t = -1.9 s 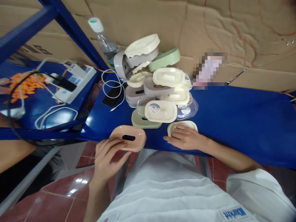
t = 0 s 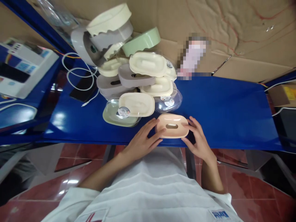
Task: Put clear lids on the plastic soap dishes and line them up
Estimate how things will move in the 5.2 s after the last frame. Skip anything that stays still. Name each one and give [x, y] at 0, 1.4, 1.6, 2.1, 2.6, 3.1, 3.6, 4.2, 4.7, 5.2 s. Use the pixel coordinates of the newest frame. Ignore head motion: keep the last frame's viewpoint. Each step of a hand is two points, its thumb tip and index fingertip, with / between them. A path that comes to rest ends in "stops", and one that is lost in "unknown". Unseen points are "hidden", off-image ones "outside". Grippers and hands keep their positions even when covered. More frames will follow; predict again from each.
pink soap dish: [172, 126] [167, 132] [167, 131] [166, 130] [163, 131] [160, 129] [153, 129] [160, 129] [161, 130] [168, 131]
clear lid with sticker: [120, 112] [120, 112] [120, 112] [120, 112] [122, 112] [123, 110] [115, 111] [160, 126] [162, 128] [169, 130]
left hand: [160, 139]/[166, 130] [149, 146]/[153, 136] [129, 139]/[128, 132] [123, 129]/[117, 115] [126, 127]/[120, 112] [130, 126]/[122, 105] [125, 128]/[112, 111] [154, 140]/[157, 128] [153, 141]/[156, 131] [154, 142]/[158, 132]
right hand: [183, 139]/[184, 126] [175, 142]/[170, 137] [174, 141]/[170, 136] [172, 142]/[167, 136] [169, 142]/[161, 137] [165, 140]/[160, 130] [150, 128]/[138, 117] [174, 138]/[168, 129] [171, 140]/[166, 132] [181, 139]/[177, 131]

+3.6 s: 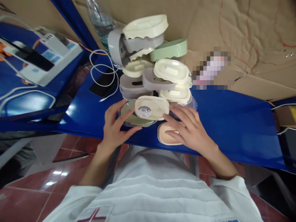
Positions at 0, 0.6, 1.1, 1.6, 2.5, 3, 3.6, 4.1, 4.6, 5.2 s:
pink soap dish: [172, 133] [175, 134] [177, 135] [183, 138] [240, 121] stops
clear lid with sticker: [140, 112] [176, 131] [179, 134] [184, 136] [241, 119] stops
green soap dish: [136, 117] [136, 117] [136, 117] [136, 117] [124, 125] [149, 124] [154, 126] [166, 129] [167, 130] [167, 131]
cream soap dish tray: [152, 108] [154, 112] [154, 112] [154, 112] [152, 114] [152, 135] hidden hidden hidden hidden
clear lid with sticker: [190, 105] [190, 105] [190, 105] [190, 105] [190, 105] [190, 105] [190, 105] [181, 110] [179, 109] [186, 112]
left hand: [142, 129]/[136, 111] [167, 144]/[173, 132] [166, 145]/[172, 136] [167, 146]/[174, 137] [120, 135]/[118, 129] [143, 133]/[141, 128] [149, 137]/[151, 131] [155, 139]/[163, 133] [157, 139]/[161, 128] [158, 140]/[160, 124]
right hand: [167, 132]/[161, 120] [185, 144]/[183, 135] [182, 146]/[181, 137] [191, 146]/[191, 138] [159, 131]/[153, 118] [163, 142]/[161, 130] [168, 137]/[161, 128] [186, 118]/[187, 104] [183, 120]/[188, 100] [192, 125]/[198, 107]

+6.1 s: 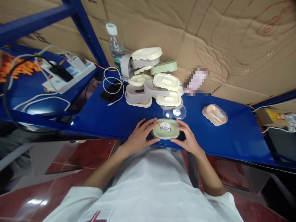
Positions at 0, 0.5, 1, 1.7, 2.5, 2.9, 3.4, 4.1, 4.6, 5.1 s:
green soap dish: [166, 130] [164, 130] [190, 129] [203, 112] stops
clear lid with sticker: [166, 127] [164, 127] [191, 127] [204, 110] stops
green soap dish: [164, 68] [164, 68] [164, 68] [164, 68] [168, 66] [179, 67] [166, 127] [164, 125] stops
cream soap dish tray: [166, 81] [166, 81] [166, 81] [166, 81] [166, 81] [166, 81] [166, 81] [171, 83] [165, 94] [145, 117]
left hand: [159, 139]/[161, 122] [157, 137]/[159, 124] [157, 140]/[161, 123] [132, 76]/[125, 60] [132, 79]/[125, 65] [153, 98]/[155, 87] [156, 143]/[161, 134] [166, 93]/[168, 89] [158, 106]/[161, 104] [141, 131]/[142, 129]
right hand: [172, 140]/[174, 128] [171, 140]/[170, 127] [188, 142]/[190, 130] [181, 115]/[177, 105] [172, 69]/[173, 61] [185, 79]/[189, 72] [175, 140]/[173, 134] [188, 92]/[188, 82] [179, 81]/[175, 80] [180, 99]/[174, 90]

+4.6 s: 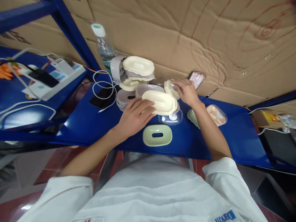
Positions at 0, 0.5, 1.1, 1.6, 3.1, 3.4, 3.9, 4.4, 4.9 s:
green soap dish: [157, 135] [157, 135] [169, 131] [155, 138] [159, 134] [159, 134] [159, 134] [160, 135] [161, 144]
cream soap dish tray: [159, 102] [138, 128] [131, 134] [154, 149] hidden hidden hidden hidden hidden
grey soap dish: [117, 68] [117, 68] [117, 68] [117, 68] [115, 66] [117, 68] [116, 65] [142, 112] [160, 132]
left hand: [152, 114]/[155, 111] [134, 142]/[135, 141] [127, 148]/[130, 143] [145, 150]/[149, 143] [124, 82]/[115, 68] [124, 73]/[110, 58] [121, 80]/[108, 60] [128, 128]/[134, 120] [148, 147]/[152, 141]
right hand: [174, 86]/[171, 83] [175, 106]/[169, 96] [176, 145]/[174, 138] [166, 150]/[159, 144] [165, 146]/[163, 135] [165, 146]/[163, 135] [165, 146]/[162, 135] [165, 146]/[166, 131] [167, 146]/[170, 133]

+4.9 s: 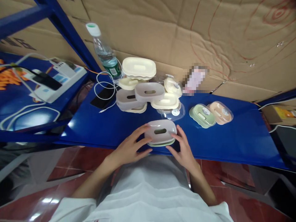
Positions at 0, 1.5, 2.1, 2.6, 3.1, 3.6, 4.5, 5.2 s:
green soap dish: [161, 144] hidden [154, 145] [163, 135] [159, 130] stops
grey soap dish: [160, 131] [161, 135] [154, 133] [173, 109] [183, 127] [194, 133] stops
cream soap dish tray: [139, 67] [139, 67] [139, 67] [139, 67] [139, 67] [139, 68] [128, 125] [125, 124]
left hand: [148, 147]/[152, 141] [153, 145]/[151, 127] [152, 147]/[143, 120] [155, 146]/[158, 135] [136, 119]/[139, 110] [138, 79]/[132, 76] [124, 139]/[126, 133] [153, 142]/[155, 137]
right hand: [168, 146]/[170, 133] [169, 148]/[166, 142] [162, 143]/[162, 135] [177, 119]/[178, 111] [186, 137]/[187, 130] [182, 145]/[184, 135] [187, 138]/[186, 128] [174, 122]/[178, 100]

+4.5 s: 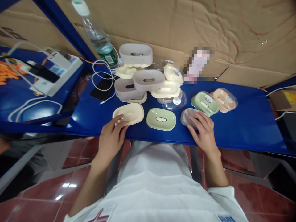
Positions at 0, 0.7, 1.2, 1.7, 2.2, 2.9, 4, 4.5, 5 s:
green soap dish: [161, 119] [162, 121] [161, 119] [165, 121] [243, 120] [246, 117] stops
grey soap dish: [192, 118] [194, 119] [194, 119] [194, 119] [194, 119] [197, 116] [154, 126] [152, 124] [155, 125]
clear lid with sticker: [174, 101] [173, 101] [160, 117] [165, 120] [244, 119] [248, 115] stops
clear lid with sticker: [174, 73] [174, 73] [174, 73] [174, 73] [174, 73] [174, 73] [174, 72] [171, 66] [159, 124]
left hand: [126, 128]/[127, 122] [155, 130]/[156, 125] [153, 130]/[154, 118] [147, 129]/[147, 119] [127, 120]/[129, 116] [128, 122]/[131, 119] [154, 136]/[157, 129] [153, 137]/[150, 122] [155, 138]/[151, 117]
right hand: [188, 126]/[187, 116] [175, 111]/[180, 87] [165, 130]/[164, 111] [171, 133]/[171, 116] [233, 124]/[255, 118] [190, 127]/[193, 116] [172, 75]/[172, 61] [172, 80]/[171, 63] [164, 137]/[158, 128]

